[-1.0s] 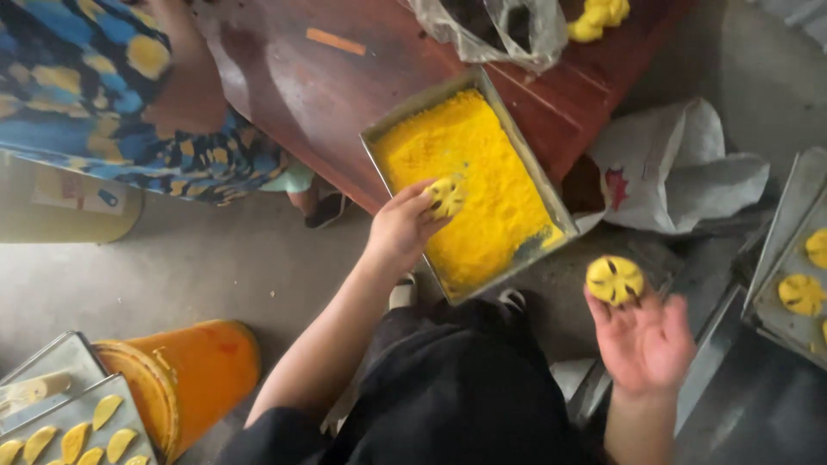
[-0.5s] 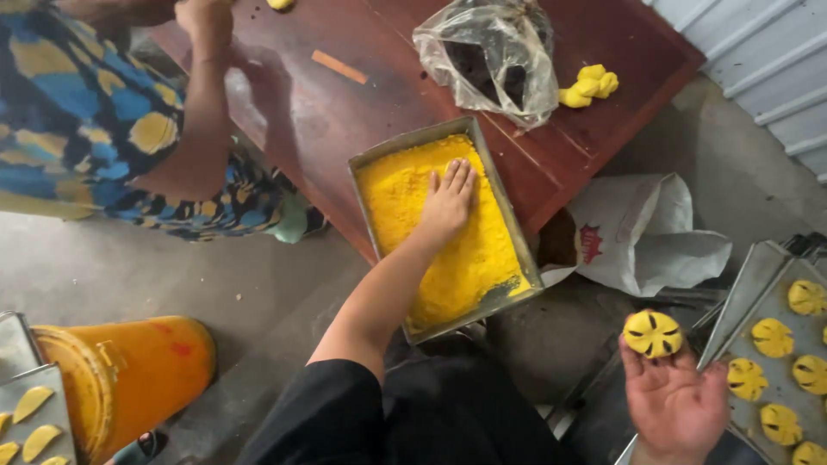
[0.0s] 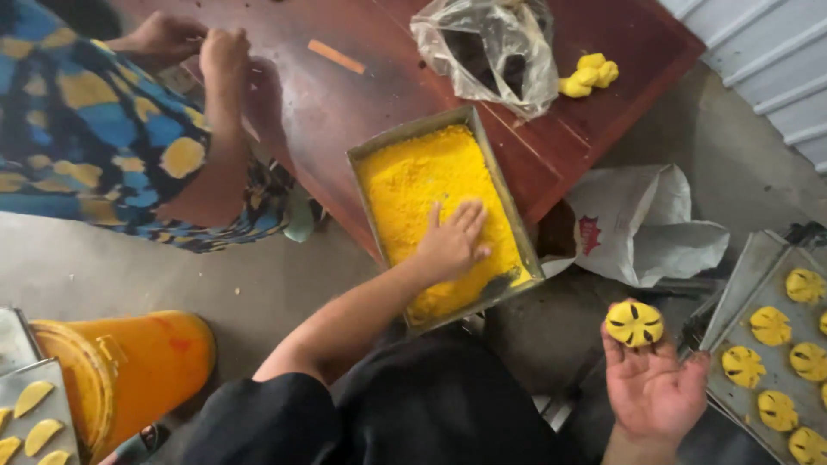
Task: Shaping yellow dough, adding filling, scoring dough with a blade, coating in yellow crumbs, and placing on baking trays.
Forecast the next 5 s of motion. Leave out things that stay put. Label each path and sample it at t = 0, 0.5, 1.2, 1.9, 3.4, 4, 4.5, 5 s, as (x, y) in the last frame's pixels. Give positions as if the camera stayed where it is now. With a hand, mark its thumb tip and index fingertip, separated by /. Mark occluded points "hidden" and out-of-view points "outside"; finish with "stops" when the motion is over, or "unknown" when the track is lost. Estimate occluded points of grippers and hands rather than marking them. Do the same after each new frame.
scored yellow dough round: (470, 220) (454, 229) (399, 221) (384, 211) (772, 423) outside outside outside
scored yellow dough round: (634, 323) (617, 305) (475, 197) (421, 227) outside outside outside outside
left hand: (491, 247)/(483, 210) (470, 267)/(467, 225) (362, 213)/(393, 205) (341, 207)/(372, 194) (779, 401)/(774, 401) outside outside (794, 432)/(788, 418)
right hand: (703, 356)/(652, 327) (687, 331)/(631, 296) (480, 209)/(487, 180) (423, 239)/(425, 235) outside outside outside outside

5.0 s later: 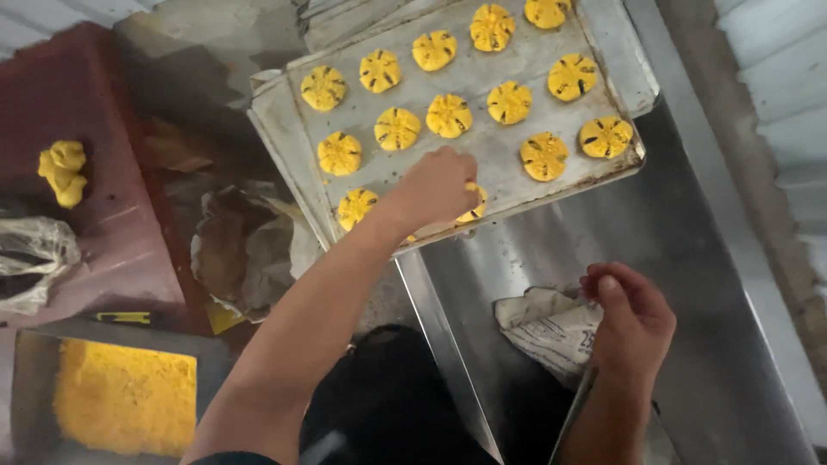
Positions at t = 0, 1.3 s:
scored yellow dough round: (469, 203) (163, 375)
left hand: (473, 196)/(468, 183) (202, 386)/(164, 367)
right hand: (608, 284)/(608, 266) (302, 380)/(296, 363)

